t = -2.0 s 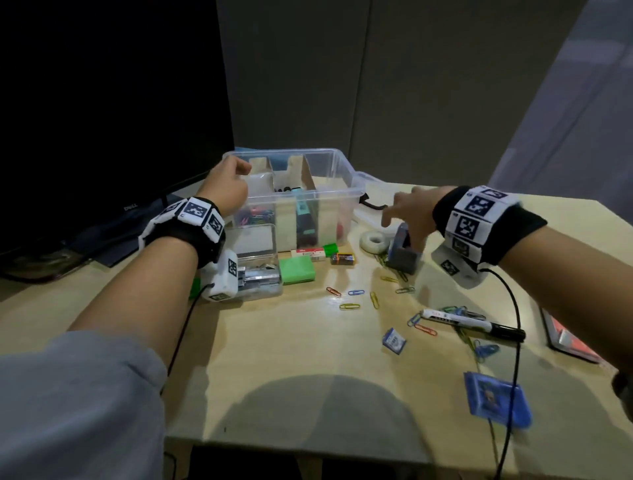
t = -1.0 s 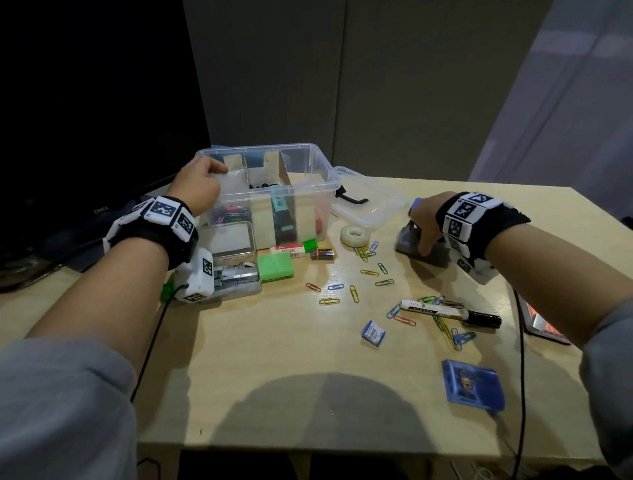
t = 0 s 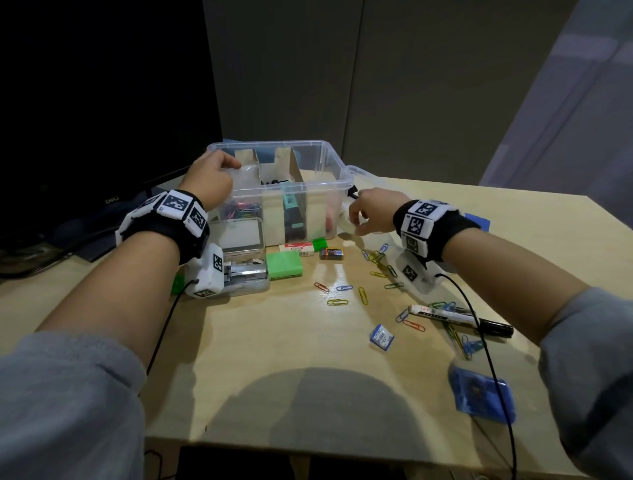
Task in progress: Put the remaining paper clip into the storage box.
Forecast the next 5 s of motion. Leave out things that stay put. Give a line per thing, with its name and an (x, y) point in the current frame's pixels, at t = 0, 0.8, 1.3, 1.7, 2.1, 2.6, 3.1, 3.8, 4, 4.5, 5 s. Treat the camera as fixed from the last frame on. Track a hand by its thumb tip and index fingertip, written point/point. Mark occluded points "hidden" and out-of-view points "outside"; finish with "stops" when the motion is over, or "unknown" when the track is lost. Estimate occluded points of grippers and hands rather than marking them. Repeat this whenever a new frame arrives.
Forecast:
white marker with black cap: (460, 321) (460, 321) (460, 321) (460, 321) (460, 321) (460, 321) (460, 321) (460, 321) (460, 321) (460, 321) (482, 330)
small bunch of paper clips: hidden hidden (348, 283) (328, 284) (320, 285) (327, 282) (299, 195) hidden hidden hidden hidden
left hand: (222, 176)/(240, 166) (219, 177)/(239, 165) (220, 178)/(241, 166) (220, 176)/(239, 165) (221, 178)/(240, 165) (221, 175)/(239, 164) (224, 177)/(240, 161) (220, 180)/(228, 152) (222, 180)/(229, 153) (275, 151)/(270, 122) (427, 330)/(439, 290)
right hand: (356, 231)/(357, 223) (373, 273)/(371, 274) (398, 289)/(395, 267) (350, 294)/(335, 279) (323, 311)/(311, 277) (338, 282)/(329, 280) (297, 204)/(294, 199) (237, 173)/(244, 166) (275, 156)/(274, 158) (411, 215)/(407, 206) (447, 324)/(461, 306)

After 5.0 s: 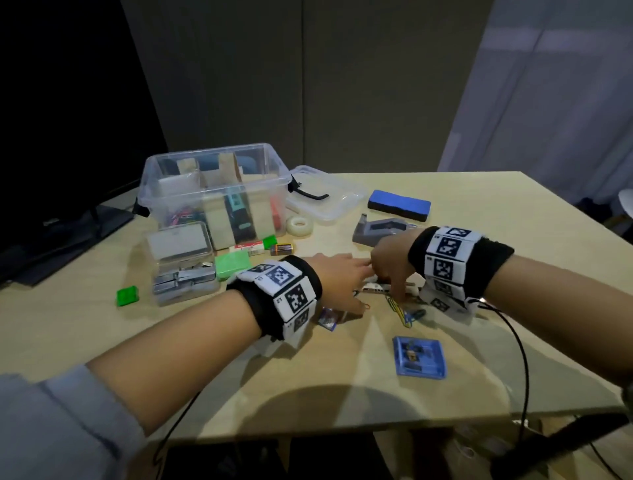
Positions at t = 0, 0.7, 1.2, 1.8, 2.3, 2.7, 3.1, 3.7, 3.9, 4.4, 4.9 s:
gray tape dispenser: (379, 232) (379, 232) (379, 232) (379, 232) (379, 232) (379, 232) (379, 232) (379, 232) (379, 232) (376, 234) (365, 225)
white marker with black cap: (381, 289) (281, 165) (218, 154) hidden hidden hidden hidden hidden hidden hidden hidden
bunch of colored paper clips: (405, 313) (405, 313) (405, 313) (405, 313) (405, 313) (390, 296) (329, 275) (325, 263) (327, 265) (322, 273) (316, 277)
left hand: (369, 307)/(380, 269) (268, 164)/(271, 156) (205, 173)/(196, 159) (198, 169)/(192, 154) (343, 287)/(348, 246) (352, 339)/(361, 305) (333, 321)/(331, 291) (365, 314)/(364, 283) (356, 314)/(350, 284) (327, 305)/(329, 272) (317, 301)/(319, 267)
right hand: (391, 299)/(401, 281) (312, 197)/(307, 202) (234, 156)/(237, 151) (276, 167)/(274, 153) (382, 292)/(394, 264) (399, 312)/(386, 256) (342, 287)/(337, 264) (418, 307)/(413, 288) (404, 303)/(395, 291) (364, 225)/(363, 201) (361, 228)/(380, 221)

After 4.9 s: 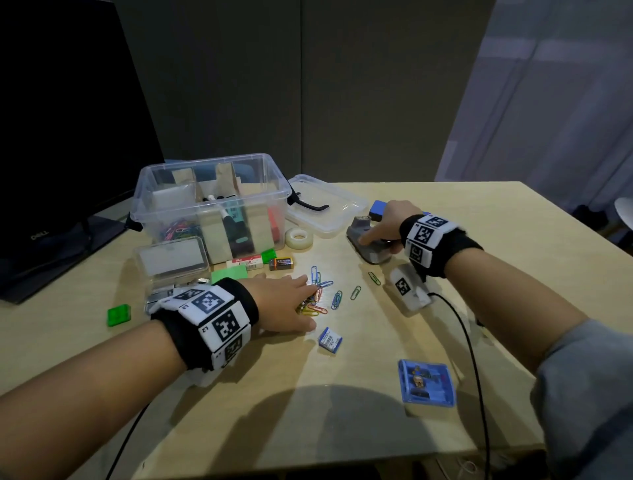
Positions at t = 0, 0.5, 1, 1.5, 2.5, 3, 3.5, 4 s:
gray tape dispenser: (367, 240) (346, 237) stops
bunch of colored paper clips: (316, 296) (315, 297) (315, 297) (307, 298) (300, 297) (300, 288) (290, 261) (195, 191)
left hand: (318, 321)/(319, 283) (315, 324)/(318, 283) (317, 325)/(318, 284) (301, 315)/(296, 272) (300, 326)/(277, 293) (299, 305)/(295, 286) (289, 269)/(281, 268) (186, 197)/(177, 192)
right hand: (363, 242)/(383, 235) (381, 217)/(390, 227) (392, 271)/(391, 269) (387, 262)/(378, 246) (314, 328)/(312, 273) (305, 299)/(297, 280) (300, 258)/(296, 257) (197, 187)/(198, 187)

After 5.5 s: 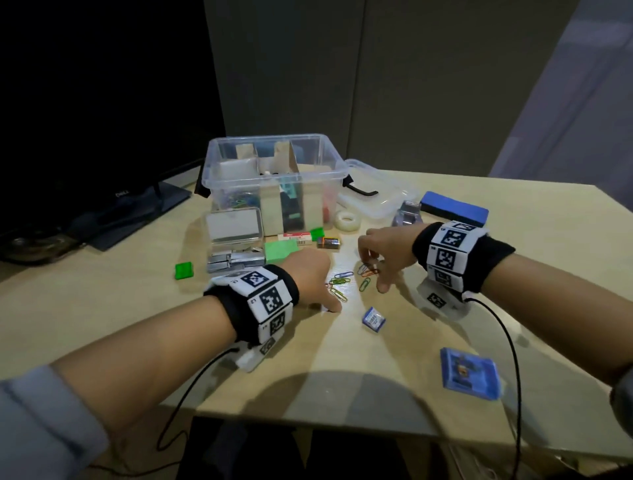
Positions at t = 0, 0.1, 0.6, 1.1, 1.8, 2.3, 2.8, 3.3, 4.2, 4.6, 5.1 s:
bunch of colored paper clips: (345, 282) (349, 281) (347, 275) (345, 268) (344, 253) (252, 151) hidden hidden hidden hidden hidden
left hand: (342, 306)/(321, 280) (345, 301)/(326, 278) (344, 292)/(333, 265) (339, 280)/(335, 269) (337, 256)/(334, 255) (248, 156)/(244, 152) (231, 165)/(230, 158) (293, 207)/(297, 198) (359, 274)/(357, 274) (376, 280)/(374, 277) (343, 242)/(343, 239)
right hand: (378, 292)/(367, 259) (374, 288)/(367, 262) (358, 289)/(351, 262) (349, 280)/(347, 264) (350, 259)/(353, 252) (256, 159)/(259, 151) (235, 168)/(234, 160) (324, 159)/(318, 160) (327, 169)/(319, 157) stops

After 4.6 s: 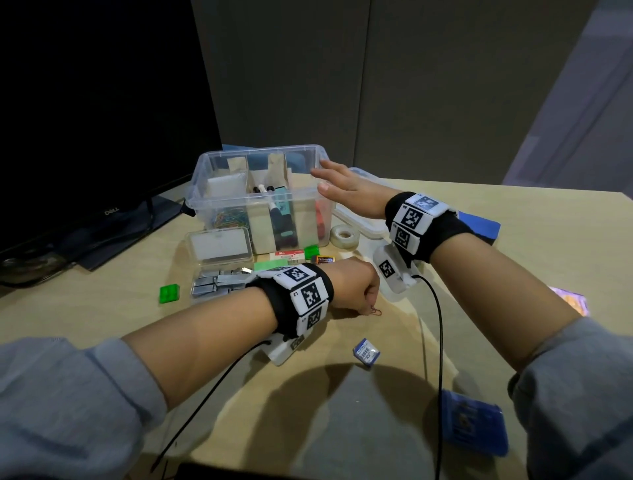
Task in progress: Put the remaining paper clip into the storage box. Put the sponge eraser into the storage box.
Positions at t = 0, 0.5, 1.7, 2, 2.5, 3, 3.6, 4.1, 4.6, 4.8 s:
clear plastic storage box: (260, 199) (260, 199) (260, 199) (260, 199) (257, 199) (268, 190) (209, 208) stops
small clear staple case: (222, 273) (222, 273) (222, 273) (222, 273) (201, 288) (182, 301) (201, 307) (197, 313) (214, 311) (225, 311)
blue and black sponge eraser: (478, 226) (478, 226) (478, 226) (478, 226) (478, 226) (478, 226) (478, 226) (478, 226) (437, 222) (444, 222)
left hand: (372, 305)/(370, 301) (334, 266)/(335, 263) (202, 188)/(186, 175) (178, 218)/(174, 211) (198, 255)/(191, 253) (175, 279)/(169, 278) (192, 299)/(194, 284) (207, 309)/(208, 285) (227, 305)/(231, 274) (261, 293)/(261, 267)
right hand: (318, 185)/(312, 171) (319, 185)/(311, 171) (317, 183)/(313, 181) (295, 179)/(291, 167) (273, 212)/(256, 189) (283, 184)/(282, 187) (213, 211)/(212, 196) (304, 198)/(276, 181) (454, 236)/(459, 219) (464, 250)/(467, 221)

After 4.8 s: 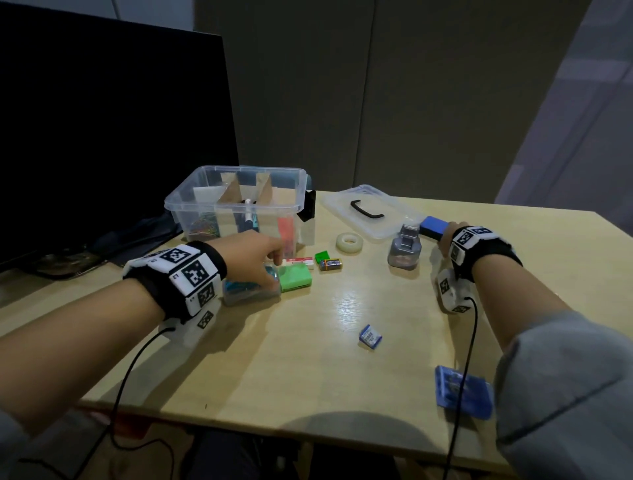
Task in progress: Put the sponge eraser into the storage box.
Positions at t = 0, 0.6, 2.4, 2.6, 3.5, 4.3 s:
blue and black sponge eraser: (436, 228) (442, 242) (371, 238) (362, 215) (286, 198) (194, 137)
smartphone with pink back: hidden hidden hidden (462, 231) (349, 199) (302, 132)
left hand: (278, 284)/(279, 263) (330, 273)/(327, 257) (372, 216)/(362, 208) (361, 196)/(350, 188) (292, 177)/(286, 176) (203, 121)/(190, 132)
right hand: (454, 255)/(457, 231) (448, 256)/(461, 257) (492, 291)/(507, 283) (442, 227)/(465, 221) (342, 192)/(340, 184) (328, 117)/(343, 117)

